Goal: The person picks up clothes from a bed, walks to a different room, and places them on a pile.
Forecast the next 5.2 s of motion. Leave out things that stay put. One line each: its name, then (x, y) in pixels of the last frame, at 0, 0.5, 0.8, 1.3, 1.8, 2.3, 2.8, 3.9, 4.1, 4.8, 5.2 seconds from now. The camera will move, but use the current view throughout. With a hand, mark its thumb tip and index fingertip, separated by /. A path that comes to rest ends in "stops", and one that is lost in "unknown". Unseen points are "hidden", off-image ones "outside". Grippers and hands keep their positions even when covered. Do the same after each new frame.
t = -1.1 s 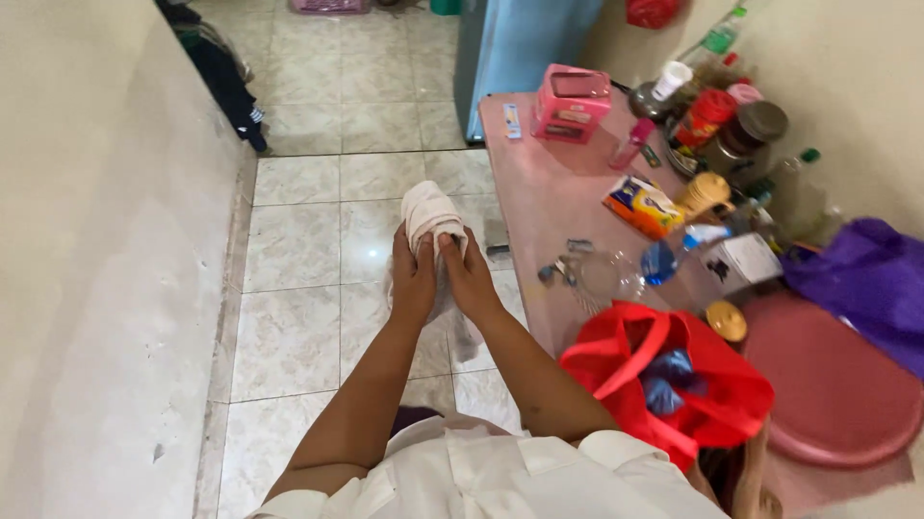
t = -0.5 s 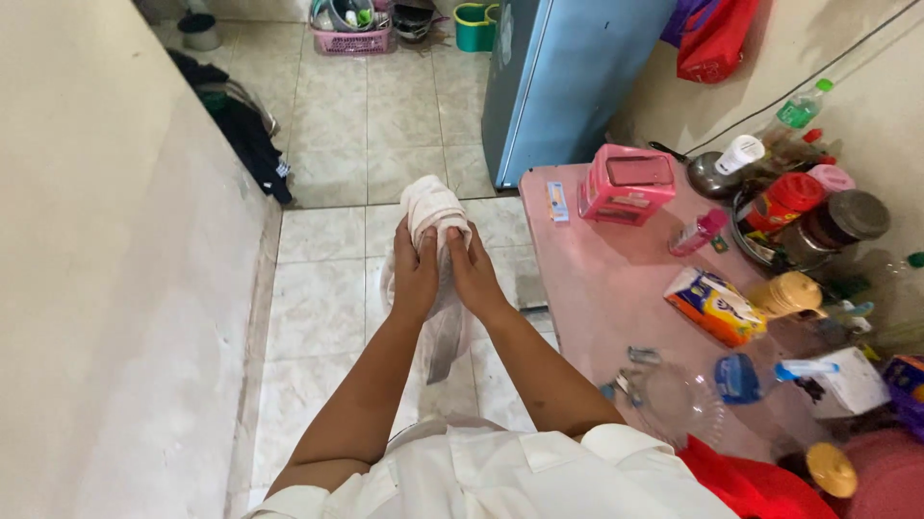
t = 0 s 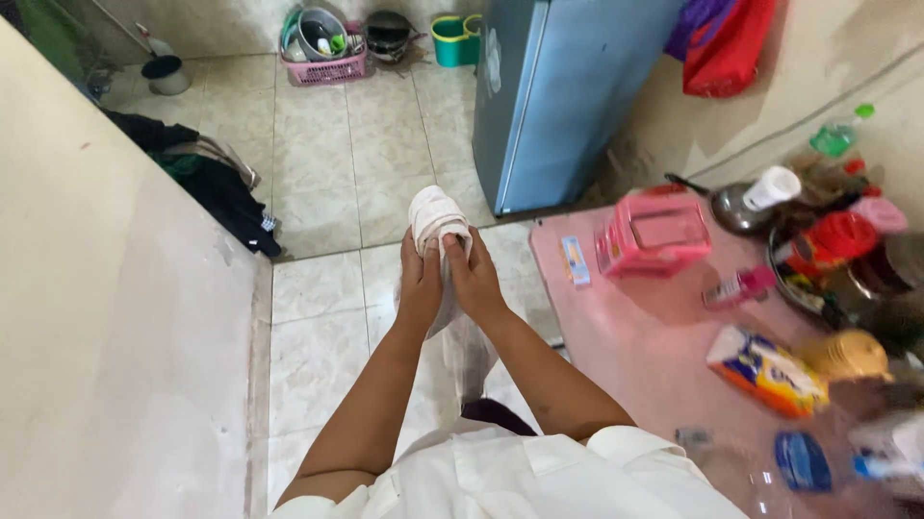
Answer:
white garment: (439, 235) (421, 104) (405, 58) outside outside outside outside outside outside outside outside
left hand: (432, 242)/(422, 217) (418, 113)/(405, 100) (403, 63)/(392, 56) outside outside outside outside outside outside outside outside
right hand: (450, 238)/(445, 227) (431, 99)/(428, 99) (414, 53)/(413, 57) outside outside outside outside outside outside outside outside

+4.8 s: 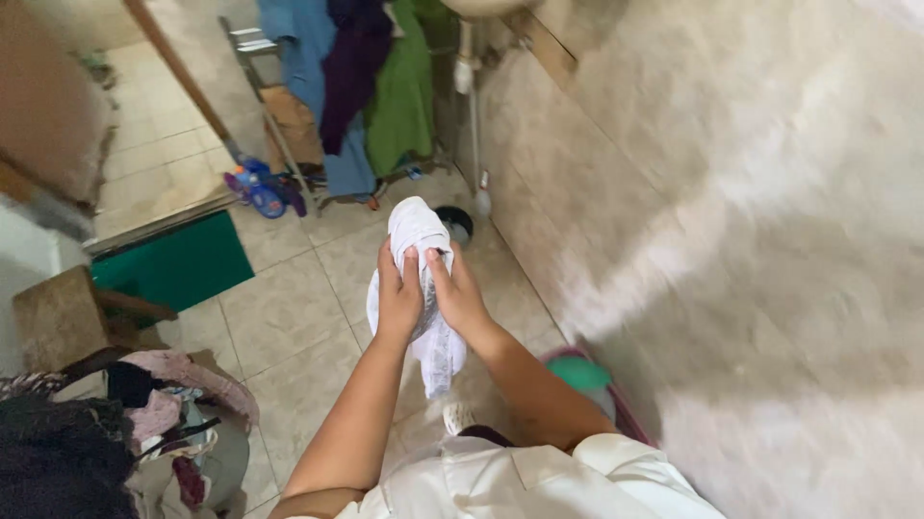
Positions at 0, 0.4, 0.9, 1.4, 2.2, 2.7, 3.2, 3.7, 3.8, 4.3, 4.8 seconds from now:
white garment: (419, 249) (344, 179) (188, 177) (3, 218) outside outside outside outside outside outside outside
left hand: (411, 251)/(398, 232) (340, 184)/(322, 175) (182, 180)/(161, 178) (2, 224)/outside outside outside outside outside outside outside outside
right hand: (434, 252)/(432, 239) (358, 176)/(351, 169) (197, 165)/(194, 169) (8, 200)/(5, 208) outside outside outside outside outside outside outside

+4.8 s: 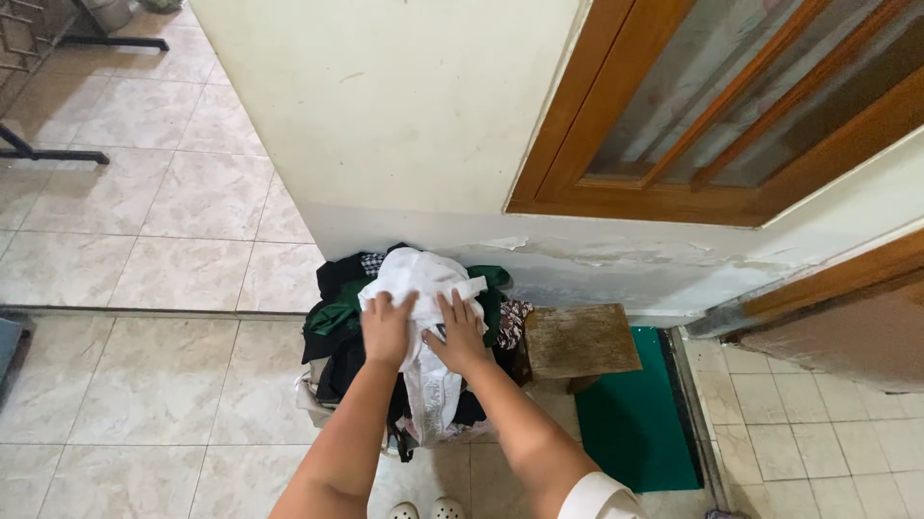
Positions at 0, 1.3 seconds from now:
left hand: (402, 315)/(415, 292) (405, 332)/(397, 307)
right hand: (423, 335)/(440, 293) (415, 351)/(419, 310)

